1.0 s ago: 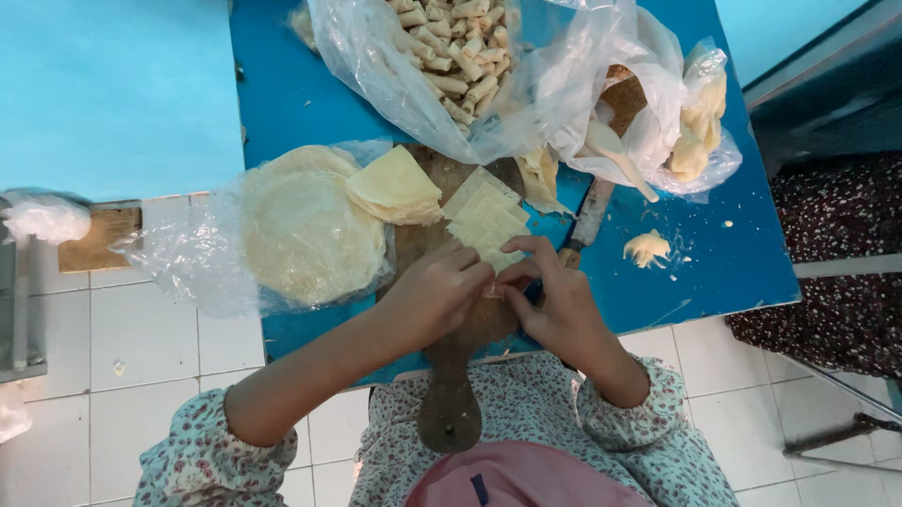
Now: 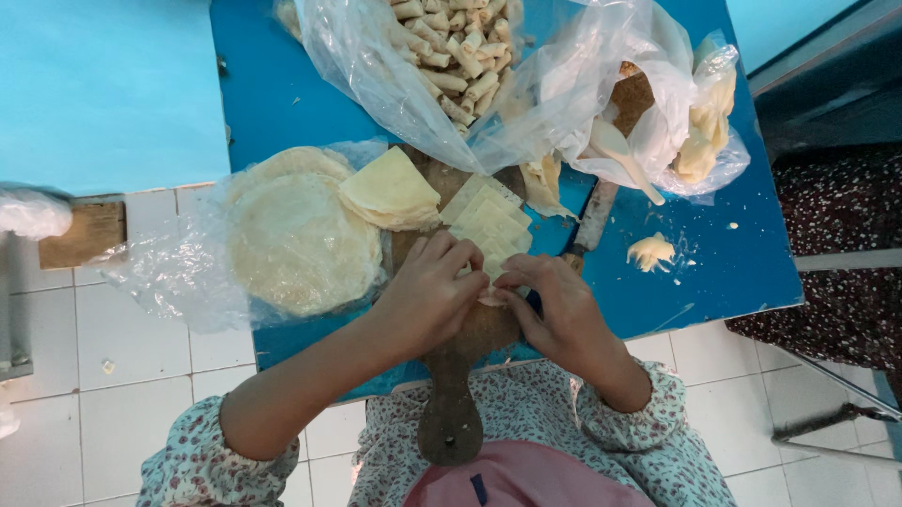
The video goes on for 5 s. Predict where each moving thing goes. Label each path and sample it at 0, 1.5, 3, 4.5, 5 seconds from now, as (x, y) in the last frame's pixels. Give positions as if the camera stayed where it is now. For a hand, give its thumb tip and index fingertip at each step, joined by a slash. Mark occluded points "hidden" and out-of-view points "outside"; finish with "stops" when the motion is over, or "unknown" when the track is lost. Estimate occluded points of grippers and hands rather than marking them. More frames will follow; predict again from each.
small spring roll in a thin pastry wrapper: (492, 286) (491, 280) (529, 261) hidden hidden
white plastic spoon: (626, 159) (626, 159) (626, 159) (619, 118) (615, 127)
left hand: (475, 298)/(476, 290) (481, 282)/(483, 269) (468, 309)/(467, 253) (448, 280)/(440, 266) (442, 283)/(436, 269)
right hand: (502, 297)/(513, 274) (506, 283)/(513, 263) (546, 277)/(567, 194) (634, 123)/(661, 93) (634, 130)/(647, 104)

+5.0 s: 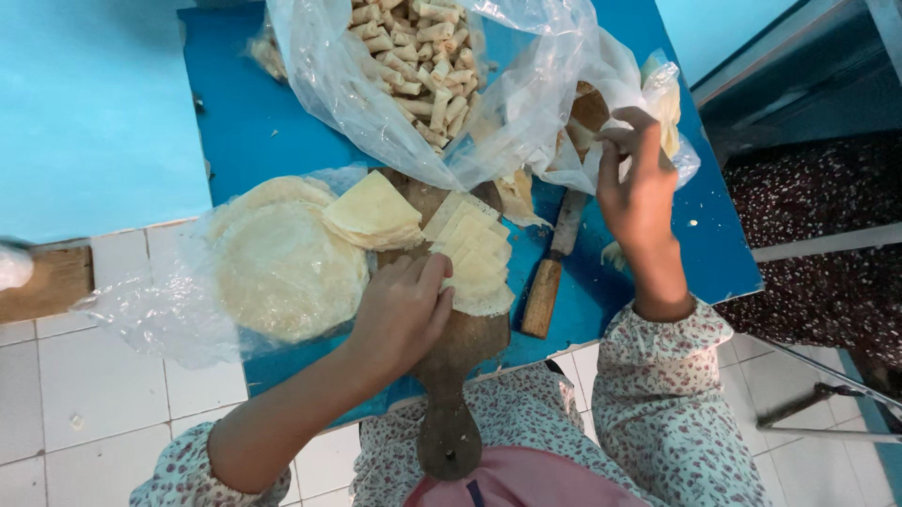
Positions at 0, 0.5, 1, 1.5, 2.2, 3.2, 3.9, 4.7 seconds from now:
white plastic spoon: (593, 138) (624, 139) (563, 234) (505, 291) (588, 215) hidden hidden hidden
left hand: (448, 291)/(443, 279) (452, 294)/(446, 277) (456, 296)/(453, 277) (466, 292)/(460, 275) (470, 300)/(473, 287) (466, 309)/(475, 292) (458, 326)/(464, 308) (463, 305)/(463, 295)
right hand: (610, 140)/(621, 116) (668, 136)/(701, 114) (610, 218)/(635, 191) (560, 317)/(571, 311) (633, 240)/(675, 254) (480, 315)/(497, 294) (487, 316)/(494, 294) (493, 301)/(494, 279)

